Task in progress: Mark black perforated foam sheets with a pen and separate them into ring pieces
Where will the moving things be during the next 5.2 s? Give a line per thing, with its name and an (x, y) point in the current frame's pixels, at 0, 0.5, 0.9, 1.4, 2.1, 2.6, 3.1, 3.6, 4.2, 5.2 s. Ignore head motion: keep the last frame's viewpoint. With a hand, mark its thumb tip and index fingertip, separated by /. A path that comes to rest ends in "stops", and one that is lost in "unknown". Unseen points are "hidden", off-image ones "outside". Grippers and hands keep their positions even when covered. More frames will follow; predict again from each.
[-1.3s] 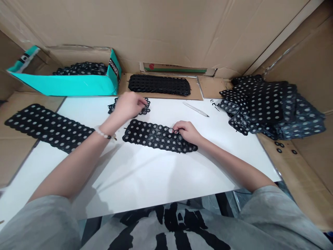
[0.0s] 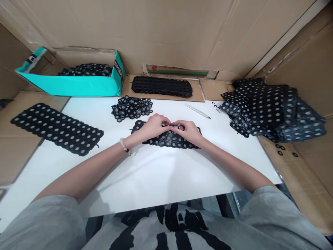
left hand: (171, 127)/(171, 127) (143, 98)/(144, 99) (159, 120)/(160, 118) (168, 130)/(166, 130) (165, 127)/(169, 122) (160, 123)/(164, 112) (144, 104)/(144, 101) (165, 132)/(161, 129) (140, 107)/(136, 107) (161, 133)/(158, 131)
right hand: (170, 128)/(170, 126) (172, 128)/(175, 133) (172, 128)/(171, 130) (171, 129)/(171, 131) (171, 129)/(172, 134) (171, 129)/(172, 134) (171, 129)/(172, 133) (171, 129)/(169, 131) stops

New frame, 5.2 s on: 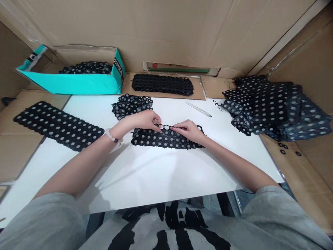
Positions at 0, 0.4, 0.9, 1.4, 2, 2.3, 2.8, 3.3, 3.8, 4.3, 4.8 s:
black perforated foam sheet: (166, 138) (167, 138) (166, 137) (168, 138) (167, 138) (167, 137) (167, 132) (170, 135) (178, 133) (180, 132) (181, 130)
left hand: (161, 131)/(159, 129) (161, 129)/(157, 130) (150, 126)/(151, 121) (138, 99)/(136, 95) (152, 133)/(153, 132) (151, 125)/(153, 124) (143, 112)/(144, 109) (127, 95)/(124, 94) (158, 127)/(161, 123) (166, 123)/(163, 125) (167, 119)/(163, 118)
right hand: (171, 129)/(170, 131) (172, 129)/(170, 131) (172, 130)/(171, 133) (173, 131)/(172, 134) (172, 129)/(171, 131) (173, 129)/(172, 132) (173, 125)/(171, 128) (173, 131)/(176, 136) (184, 122)/(181, 125) (167, 124)/(165, 118) (166, 123)/(170, 126)

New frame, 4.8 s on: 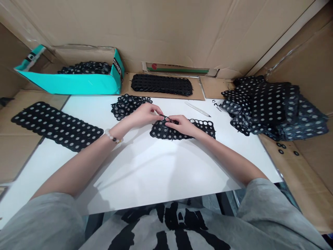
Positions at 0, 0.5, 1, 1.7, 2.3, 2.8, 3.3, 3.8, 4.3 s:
left hand: (166, 119)/(163, 118) (135, 97)/(136, 95) (161, 118)/(160, 118) (139, 102)/(137, 98) (159, 121)/(158, 123) unknown

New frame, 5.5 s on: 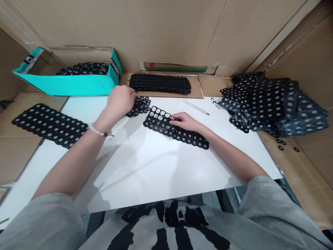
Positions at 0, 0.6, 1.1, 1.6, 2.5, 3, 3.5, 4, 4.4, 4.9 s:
left hand: (137, 96)/(137, 101) (166, 122)/(166, 119) (141, 96)/(140, 99) (163, 118)/(163, 118) (137, 97)/(133, 99) (170, 125)/(168, 122) (158, 106)/(156, 107) (134, 98)/(132, 99) (169, 125)/(169, 121) (147, 91)/(146, 96)

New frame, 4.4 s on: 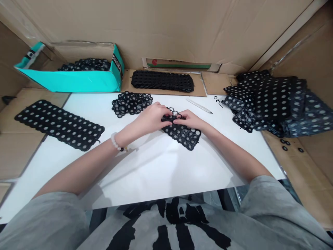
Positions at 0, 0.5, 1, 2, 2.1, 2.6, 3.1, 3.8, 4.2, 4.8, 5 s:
black perforated foam sheet: (178, 131) (174, 126) (174, 126) (174, 126) (173, 126) (175, 129) (169, 123) (172, 127) (169, 122) stops
left hand: (172, 123)/(171, 119) (150, 88)/(149, 93) (151, 96)/(149, 96) (136, 92)/(132, 98) (137, 92)/(131, 93) (172, 124)/(172, 121) (142, 88)/(142, 94) (171, 125)/(171, 120) (161, 106)/(160, 109) (138, 93)/(133, 95) (165, 114)/(162, 111)
right hand: (172, 123)/(175, 124) (172, 122)/(181, 123) (172, 122)/(181, 124) (172, 124)/(178, 126) (172, 124)/(178, 126) (172, 122)/(178, 126) (172, 124)/(181, 125) (172, 119)/(178, 125) (172, 120)/(178, 125) (172, 121)/(176, 126) (172, 116)/(174, 121)

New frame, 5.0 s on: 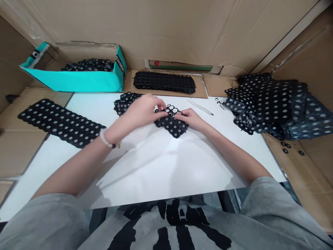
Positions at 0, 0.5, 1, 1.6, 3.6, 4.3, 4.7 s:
black perforated foam sheet: (172, 122) (167, 117) (166, 120) (174, 125) (165, 120) (170, 122) (167, 120)
left hand: (167, 114)/(164, 112) (167, 109)/(165, 111) (137, 93)/(130, 95) (178, 119)/(178, 117) (134, 102)/(135, 101) (176, 124)/(172, 122) (131, 98)/(131, 100)
right hand: (174, 116)/(175, 121) (171, 118)/(176, 123) (171, 123)/(175, 126) (172, 117)/(176, 120) (170, 125)/(175, 122) (172, 125)/(172, 122) (179, 116)/(181, 117)

